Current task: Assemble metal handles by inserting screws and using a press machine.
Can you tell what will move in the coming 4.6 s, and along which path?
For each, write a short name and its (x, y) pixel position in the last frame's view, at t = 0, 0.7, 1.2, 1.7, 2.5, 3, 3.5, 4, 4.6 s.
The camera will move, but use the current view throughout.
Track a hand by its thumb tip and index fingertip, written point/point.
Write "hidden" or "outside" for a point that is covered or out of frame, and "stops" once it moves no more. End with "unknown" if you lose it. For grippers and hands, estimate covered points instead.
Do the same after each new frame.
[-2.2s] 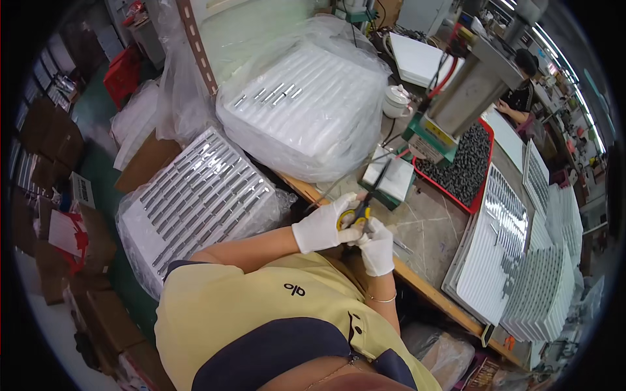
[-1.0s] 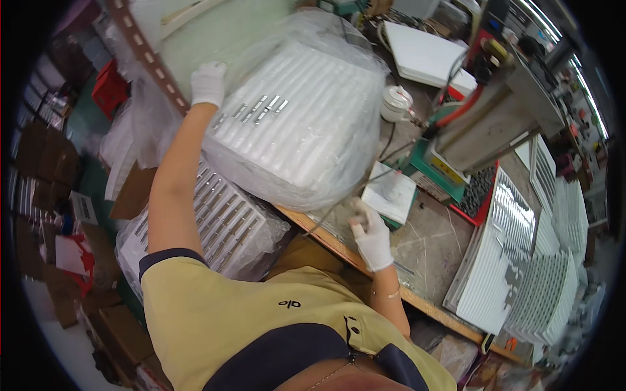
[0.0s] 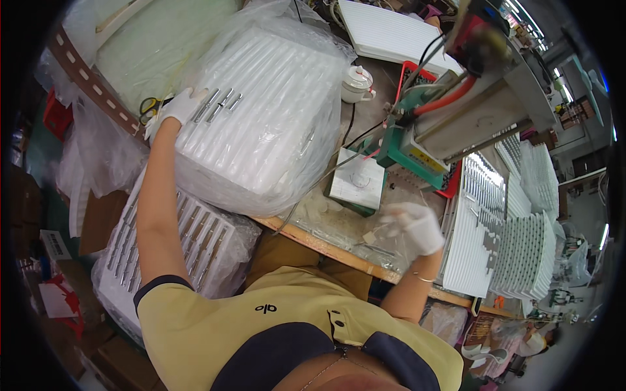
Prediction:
white lidded cup: (356, 84) (359, 86) (372, 96) stops
metal tweezers: (379, 250) (379, 250) (379, 250) (379, 250) (379, 250) (379, 250) (383, 243) (387, 237) (379, 203)
left hand: (204, 90)/(194, 95) (204, 97)/(191, 96) (211, 93)/(199, 94) (216, 78)/(204, 83) (247, 155)/(241, 140) (265, 165)/(260, 148) (259, 184)/(257, 170) (334, 198)/(329, 163) (336, 195)/(337, 162)
right hand: (397, 213)/(389, 209) (414, 119)/(409, 116) (428, 161)/(422, 158) (438, 190)/(437, 190) (393, 329)/(394, 318) (370, 331)/(375, 325) (375, 288)/(381, 285) (384, 239)/(386, 236) (378, 214)/(371, 213)

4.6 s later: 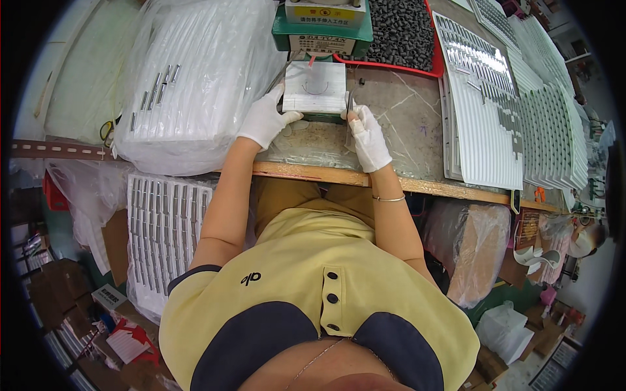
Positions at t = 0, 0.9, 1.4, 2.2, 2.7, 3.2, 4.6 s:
metal tweezers: (350, 104) (354, 105) (429, 124) (372, 87) (382, 103) (448, 100) (393, 111)
shiny metal tube: (133, 121) (133, 121) (181, 113) (306, 109) (348, 104) (366, 119) (352, 111)
small black plastic insert: (360, 81) (360, 81) (360, 81) (363, 83) (372, 99) hidden hidden
left hand: (299, 114)/(287, 81) (301, 116)/(291, 83) (144, 100)/(137, 97) (303, 120)/(301, 109) (343, 115)/(344, 105) (360, 129)/(363, 118) (351, 128)/(352, 114)
right hand: (351, 115)/(346, 118) (355, 115)/(352, 120) (438, 125)/(423, 118) (379, 93)/(383, 90) (396, 106)/(394, 103) (453, 107)/(454, 104) (395, 125)/(394, 115)

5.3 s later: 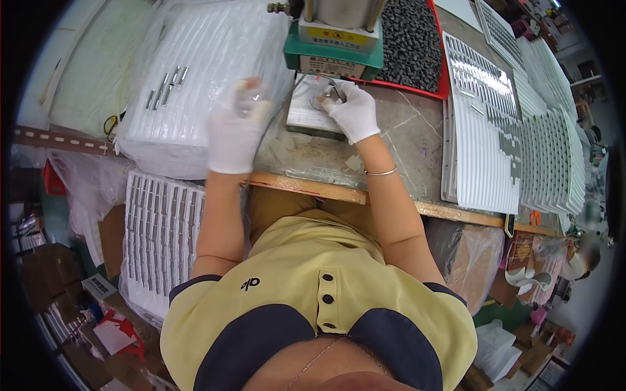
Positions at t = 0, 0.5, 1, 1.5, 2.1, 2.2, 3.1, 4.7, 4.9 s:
metal tweezers: (337, 91) (333, 90) (415, 116) (416, 87) (390, 113) (379, 127) (422, 118) (371, 130) (363, 131)
shiny metal tube: (324, 92) (324, 95) (324, 95) (324, 95) (324, 95) (324, 95) (324, 95) (336, 145) (330, 147)
shiny metal tube: (166, 95) (157, 89) (148, 84) (310, 161) (343, 124) (347, 125) (357, 133) (325, 94) (325, 94)
small black plastic insert: hidden hidden hidden hidden (371, 106) (357, 124) hidden hidden hidden
slim chrome inner tube: hidden hidden hidden hidden hidden hidden (420, 111) (325, 82) (325, 82)
left hand: (267, 102)/(257, 87) (162, 96)/(153, 95) (159, 93)/(151, 94) (303, 170)/(307, 156) (342, 133)/(340, 124) (347, 135)/(345, 126) (353, 144)/(352, 132) (343, 154)/(334, 143) (338, 148)/(328, 140)
right hand: (319, 102)/(328, 94) (321, 108)/(332, 89) (415, 124)/(418, 123) (419, 92)/(421, 90) (400, 117)/(397, 110) (388, 131)/(386, 123) (424, 125)/(426, 122) (345, 135)/(346, 133) (337, 138)/(345, 132)

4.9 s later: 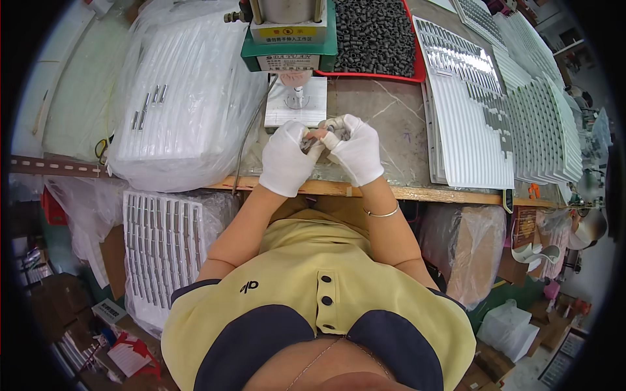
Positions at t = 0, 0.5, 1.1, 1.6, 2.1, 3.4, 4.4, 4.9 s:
metal tweezers: (341, 124) (394, 94) (389, 66) (381, 83) (390, 87) (344, 98) (342, 112) (394, 100)
shiny metal tube: (309, 143) (257, 127) (193, 111) (322, 111) (328, 116) hidden (303, 135) (187, 122)
shiny metal tube: (297, 96) (297, 96) (297, 96) (297, 96) (297, 96) (297, 96) (314, 132) (196, 118)
shiny metal tube: (156, 94) (174, 98) (202, 104) (334, 107) (340, 112) (314, 113) (302, 91) (302, 91)
slim chrome inner tube: hidden hidden hidden hidden hidden (328, 92) (301, 82) (301, 82)
left hand: (319, 143)/(308, 137) (156, 96)/(146, 97) (212, 108)/(218, 104) (335, 119)/(328, 115) (342, 125)/(338, 115) (316, 127)/(307, 109) (317, 143)/(312, 135) (181, 96)/(173, 86)
right hand: (317, 134)/(325, 127) (400, 99)/(401, 96) (391, 69)/(394, 68) (381, 91)/(377, 89) (387, 105)/(388, 101) (318, 117)/(323, 108) (321, 122)/(319, 115) (399, 108)/(390, 111)

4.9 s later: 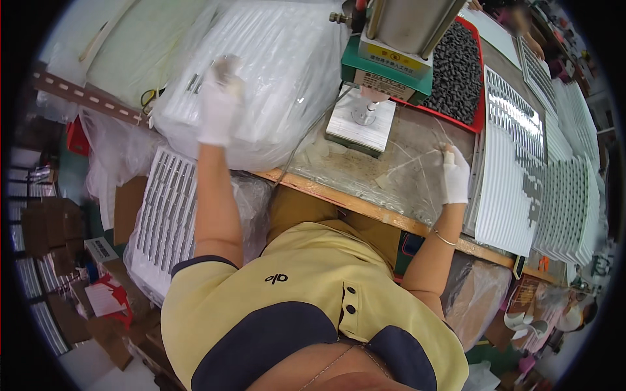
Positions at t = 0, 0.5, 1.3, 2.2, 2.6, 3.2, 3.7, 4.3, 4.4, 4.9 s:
metal tweezers: (444, 137) (426, 95) (410, 144) (448, 135) (507, 146) (445, 128) (403, 143) (357, 103) (360, 104) (392, 136)
shiny metal tube: (243, 107) (167, 85) (362, 141) (357, 151) (355, 147) (355, 142) (356, 146) (311, 104) (303, 97) (244, 88)
shiny metal tube: (251, 103) (175, 82) (377, 139) (375, 150) (373, 146) (375, 141) (373, 144) (321, 100) (312, 93) (249, 84)
shiny metal tube: (368, 110) (368, 110) (368, 110) (368, 110) (368, 110) (368, 110) (368, 110) (330, 96) (323, 94) (357, 145)
shiny metal tube: (185, 79) (183, 72) (389, 139) (383, 152) (382, 147) (384, 142) (380, 145) (356, 101) (360, 102) (360, 105)
slim chrome inner tube: (367, 98) (367, 98) (367, 98) (367, 98) (367, 98) (367, 98) (367, 98) (324, 85) (318, 83) hidden
slim chrome inner tube: hidden hidden hidden hidden hidden (436, 139) (400, 137) (366, 101) (361, 96) (359, 94)
left hand: (241, 77)/(235, 64) (185, 82)/(177, 86) (378, 148)/(377, 135) (374, 160)/(376, 148) (375, 157)/(373, 143) (374, 154)/(371, 139) (379, 159)/(374, 147) (323, 93)/(323, 95) (325, 101)/(324, 102) (362, 156)/(361, 148)
right hand: (447, 146)/(437, 146) (429, 97)/(432, 97) (420, 149)/(419, 145) (450, 155)/(447, 145) (503, 148)/(513, 151) (438, 138)/(435, 134) (390, 149)/(396, 139) (351, 112)/(360, 102) (352, 113)/(362, 102) (372, 139)/(371, 131)

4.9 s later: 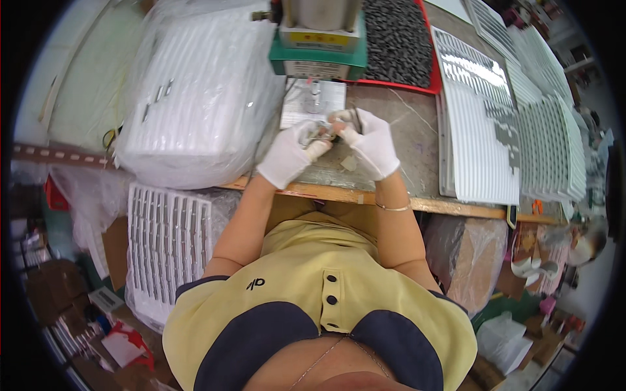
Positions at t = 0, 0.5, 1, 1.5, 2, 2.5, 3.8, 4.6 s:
metal tweezers: (356, 119) (353, 137) (398, 79) (397, 62) (414, 71) (376, 114) (382, 124) (320, 93)
shiny metal tube: (204, 101) (164, 106) (136, 112) (123, 111) (177, 109) (292, 120) (324, 129) hidden
shiny metal tube: (210, 96) (168, 102) (140, 109) (128, 106) (183, 103) (297, 112) (329, 124) hidden
shiny metal tube: (315, 97) (315, 97) (315, 97) (315, 97) (315, 97) (315, 97) (315, 97) (281, 85)
shiny metal tube: (146, 112) (146, 112) (147, 108) (139, 99) (123, 105) (324, 116) (348, 130) (320, 89)
slim chrome inner tube: hidden hidden hidden hidden hidden hidden (372, 118) (321, 83)
left hand: (330, 145)/(328, 137) (328, 160)/(318, 147) (147, 113)/(140, 116) (140, 107)/(140, 107) (130, 108)/(122, 115) (317, 127)/(312, 118) (350, 142)/(344, 133) (299, 91)/(294, 88)
right hand: (335, 126)/(334, 119) (338, 138)/(337, 132) (400, 81)/(402, 80) (399, 65)/(404, 69) (414, 69)/(415, 72) (388, 122)/(389, 114) (363, 129)/(367, 122) (312, 105)/(323, 90)

